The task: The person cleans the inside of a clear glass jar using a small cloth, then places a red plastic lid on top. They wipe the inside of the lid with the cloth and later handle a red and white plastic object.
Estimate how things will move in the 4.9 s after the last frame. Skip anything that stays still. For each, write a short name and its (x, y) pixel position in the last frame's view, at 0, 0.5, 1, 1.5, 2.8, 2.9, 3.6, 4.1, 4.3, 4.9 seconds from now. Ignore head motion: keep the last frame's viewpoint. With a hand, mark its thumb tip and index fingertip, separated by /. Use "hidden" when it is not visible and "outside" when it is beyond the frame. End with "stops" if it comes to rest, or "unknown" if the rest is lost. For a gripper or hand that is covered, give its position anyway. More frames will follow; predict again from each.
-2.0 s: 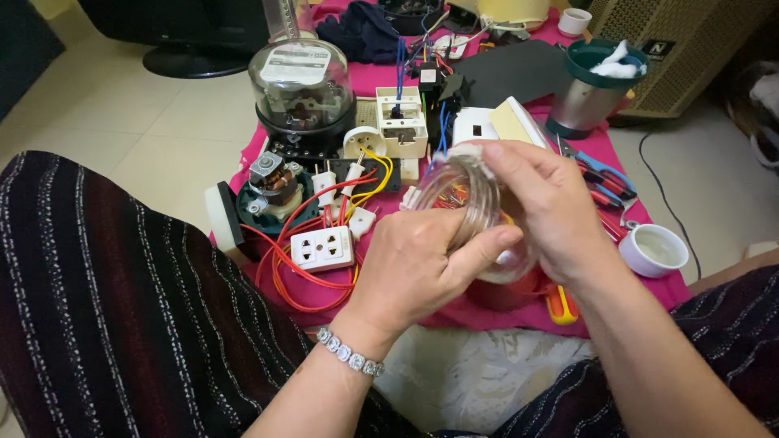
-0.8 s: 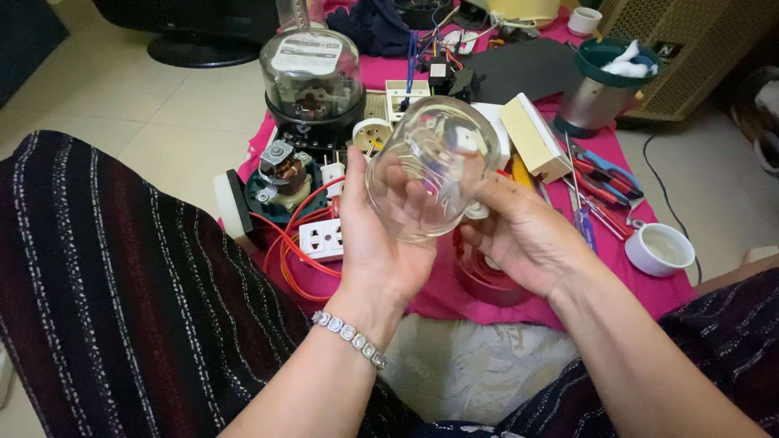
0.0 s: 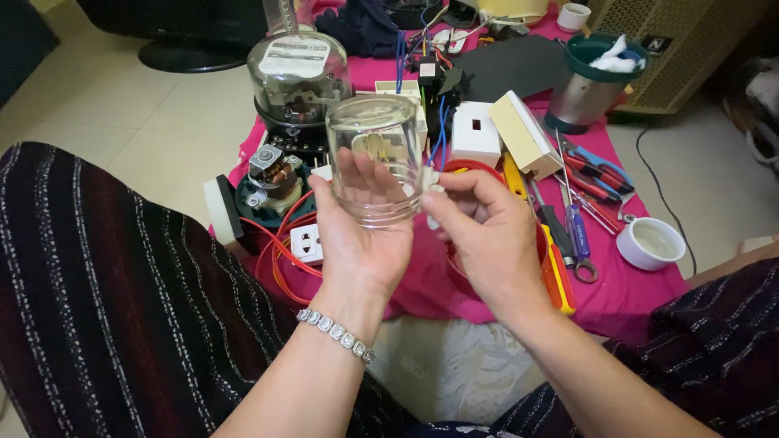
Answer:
clear glass jar: (376, 158) (404, 172) (379, 174) (395, 165) (368, 159) (371, 153) (425, 177) (382, 162) (386, 162) (459, 206)
small off-white cloth: (431, 195) (370, 214) (408, 200) (388, 205) (398, 209) (424, 189) (547, 213) (430, 214) (404, 239) (404, 239)
left hand: (308, 177)/(345, 155) (330, 187)/(371, 177) (308, 181)/(347, 164) (334, 166)/(378, 161) (279, 138)/(353, 135) (318, 129)/(350, 133) (368, 140)/(404, 164) (319, 145)/(351, 152) (327, 143)/(362, 150) (451, 178)/(452, 213)
right hand: (421, 202)/(434, 182) (384, 236)/(380, 214) (423, 213)/(413, 190) (401, 220)/(393, 200) (408, 224)/(401, 209) (439, 198)/(434, 185) (523, 148)/(510, 124) (477, 181)/(461, 146) (495, 168)/(478, 150) (475, 172)/(449, 175)

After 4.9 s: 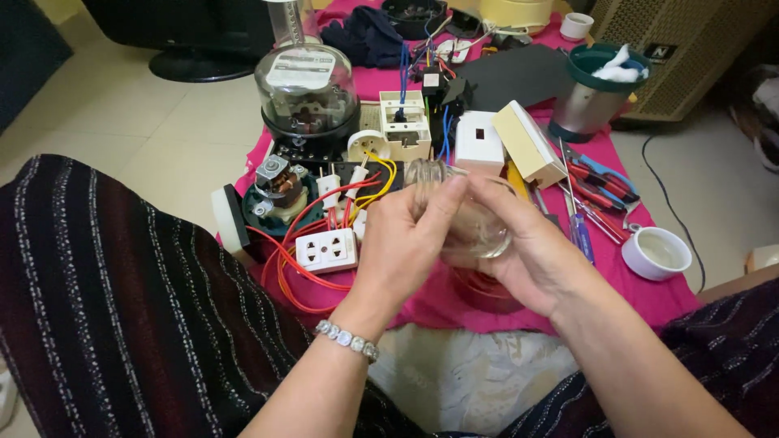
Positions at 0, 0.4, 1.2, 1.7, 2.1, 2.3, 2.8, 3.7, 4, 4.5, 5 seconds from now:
clear glass jar: (465, 217) (558, 151) (538, 168) (583, 144) (532, 173) (523, 176) (505, 189) (512, 198) (505, 188) (510, 196) (507, 186)
red plastic lid with blade: (487, 285) (487, 285) (498, 263) (425, 189) (414, 183) (428, 186) (439, 189) (448, 183) (438, 177) (454, 177) (448, 172)
left hand: (457, 189)/(458, 223) (490, 222)/(458, 176) (530, 299)/(492, 206) (394, 171)/(412, 166) (359, 170)/(389, 158) (373, 170)/(401, 157) (393, 169)/(424, 158) (403, 169)/(429, 158) (389, 165)/(417, 147) (401, 165)/(430, 158) (395, 161)/(424, 145)
right hand: (480, 183)/(455, 185) (609, 123)/(579, 133) (587, 139)/(559, 154) (643, 126)/(584, 118) (551, 172)/(555, 121) (527, 186)/(554, 121) (503, 212)/(529, 134) (525, 195)/(536, 148) (507, 237)/(525, 144) (551, 166)/(507, 174) (520, 215)/(520, 145)

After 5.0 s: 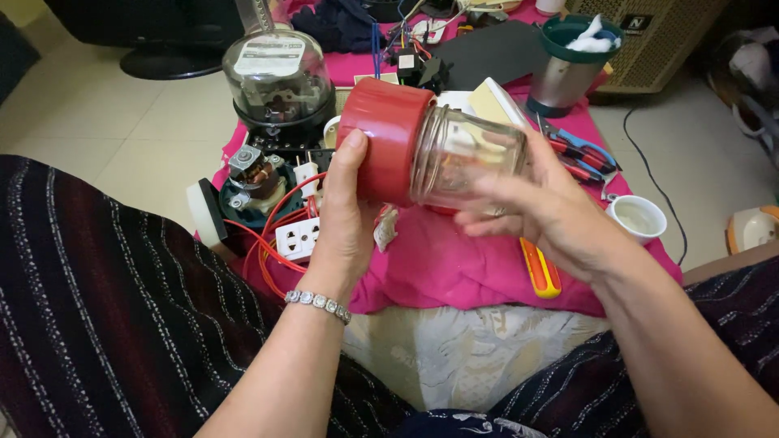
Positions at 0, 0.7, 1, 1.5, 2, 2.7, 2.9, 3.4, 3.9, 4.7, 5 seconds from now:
clear glass jar: (469, 161) (459, 157) (461, 163) (462, 166) (462, 165) (467, 175) (454, 191) (467, 170) (482, 175) (458, 176) (475, 167)
red plastic lid with blade: (385, 141) (378, 141) (380, 144) (382, 152) (382, 150) (392, 158) (386, 187) (387, 145) (401, 145) (380, 169) (387, 143)
left hand: (352, 141)/(385, 124) (342, 139)/(376, 126) (351, 143)/(383, 132) (354, 143)/(383, 128) (353, 142)/(385, 131) (363, 142)/(394, 139) (368, 150)/(393, 162) (359, 140)/(390, 129) (381, 151)/(393, 104) (316, 122)/(399, 126) (337, 124)/(375, 113)
right hand: (479, 187)/(482, 119) (497, 179)/(465, 128) (519, 136)/(462, 159) (476, 193)/(477, 124) (476, 204)/(473, 125) (468, 208)/(478, 132) (465, 243)/(444, 164) (477, 215)/(477, 126) (521, 135)/(474, 144) (462, 230)/(459, 138) (493, 171)/(492, 120)

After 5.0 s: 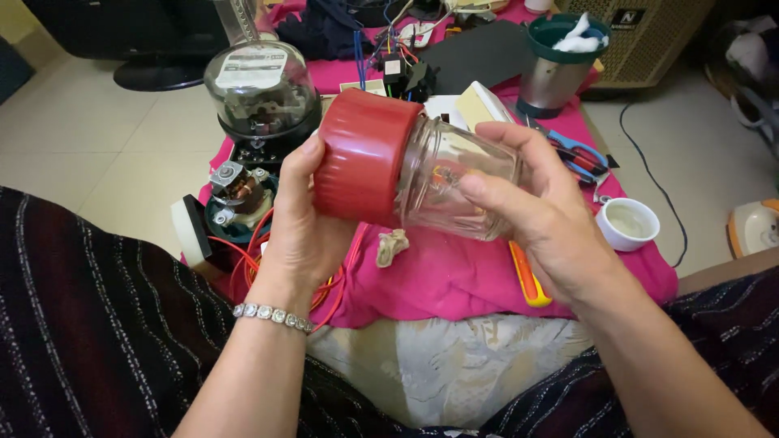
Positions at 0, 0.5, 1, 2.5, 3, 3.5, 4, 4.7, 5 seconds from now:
clear glass jar: (459, 180) (460, 194) (468, 191) (442, 195) (439, 192) (440, 189) (447, 190) (451, 196) (457, 191)
red plastic lid with blade: (366, 158) (375, 162) (381, 160) (361, 175) (354, 176) (353, 164) (352, 161) (364, 172) (371, 175)
left hand: (312, 141)/(354, 128) (350, 160)/(364, 103) (355, 161)/(370, 101) (318, 143)/(356, 134) (315, 142)/(360, 131) (308, 142)/(345, 131) (307, 153)/(348, 141) (323, 157)/(356, 146) (330, 149)/(363, 136)
right hand: (476, 186)/(476, 131) (505, 143)/(447, 163) (529, 128)/(448, 158) (459, 267)/(442, 154) (452, 262)/(445, 147) (448, 264)/(453, 140) (460, 212)/(449, 149) (452, 211)/(455, 165) (460, 258)/(468, 133)

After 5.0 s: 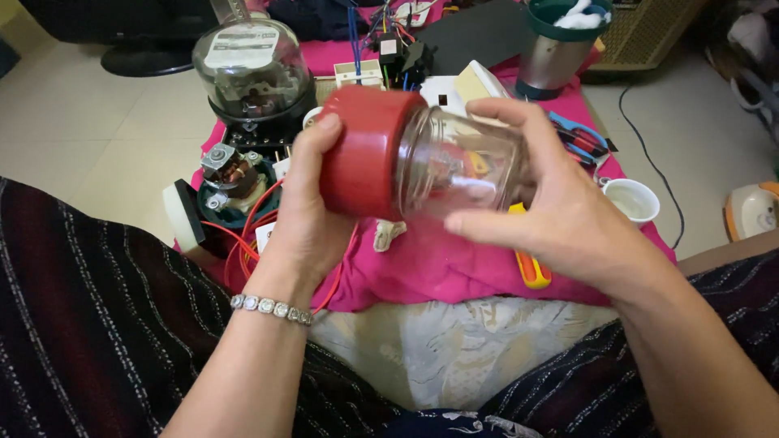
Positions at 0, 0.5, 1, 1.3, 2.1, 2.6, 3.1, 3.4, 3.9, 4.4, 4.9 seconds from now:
clear glass jar: (459, 168) (452, 175) (455, 175) (468, 157) (486, 193) (391, 124) (339, 105) (344, 116) (306, 146) (310, 132) (332, 124)
red plastic lid with blade: (369, 152) (365, 160) (368, 162) (373, 148) (493, 286) (450, 206) (421, 171) (421, 173) (413, 174) (465, 129) (479, 124)
left hand: (324, 122)/(360, 111) (324, 123)/(363, 118) (334, 121)/(368, 119) (332, 123)/(369, 112) (468, 207)/(486, 214) (388, 142)/(414, 132) (347, 130)/(349, 111) (343, 125)/(354, 113) (262, 120)/(325, 106) (246, 127)/(307, 106) (259, 126)/(327, 113)
right hand: (462, 238)/(471, 106) (453, 246)/(456, 119) (456, 245)/(456, 125) (474, 192)/(498, 101) (477, 148)/(478, 125) (526, 103)/(487, 121) (488, 126)/(401, 158) (481, 138)/(411, 156) (419, 217)/(464, 106) (457, 180)/(532, 68) (538, 112)/(483, 92)

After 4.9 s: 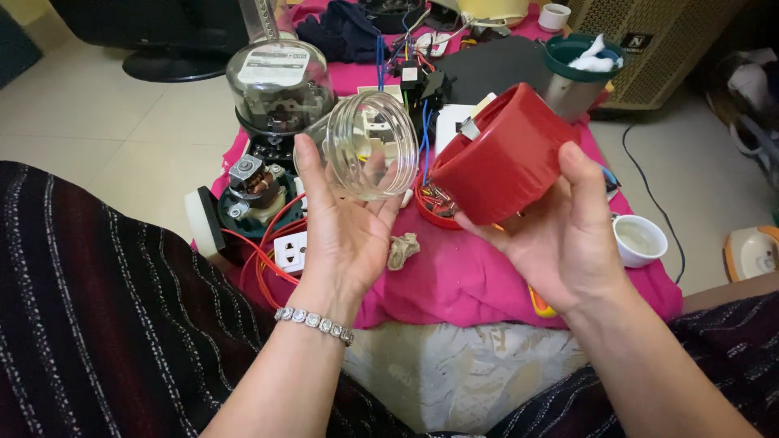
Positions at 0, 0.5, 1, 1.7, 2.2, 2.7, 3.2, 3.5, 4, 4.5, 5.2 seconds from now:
clear glass jar: (363, 146) (362, 148) (373, 161) (377, 160) (367, 161) (364, 164) (348, 168) (358, 167) stops
red plastic lid with blade: (504, 156) (491, 162) (458, 183) (461, 186) (448, 183) (448, 183) (424, 165) (435, 179) stops
left hand: (299, 146)/(355, 135) (317, 146)/(354, 139) (355, 149)/(358, 145) (367, 156)/(361, 141) (359, 153)/(353, 140) (351, 153)/(377, 144) (330, 143)/(362, 146) (344, 140)/(371, 147) (344, 137)/(386, 152) (349, 141)/(367, 149) (349, 140)/(368, 149)
right hand: (564, 151)/(505, 126) (547, 165)/(497, 137) (480, 220)/(498, 121) (528, 173)/(472, 158) (527, 168)/(459, 188) (488, 192)/(470, 196) (467, 189)/(454, 216) (465, 193)/(461, 184) (466, 184)/(464, 178) (467, 182)/(461, 194) (479, 187)/(469, 189)

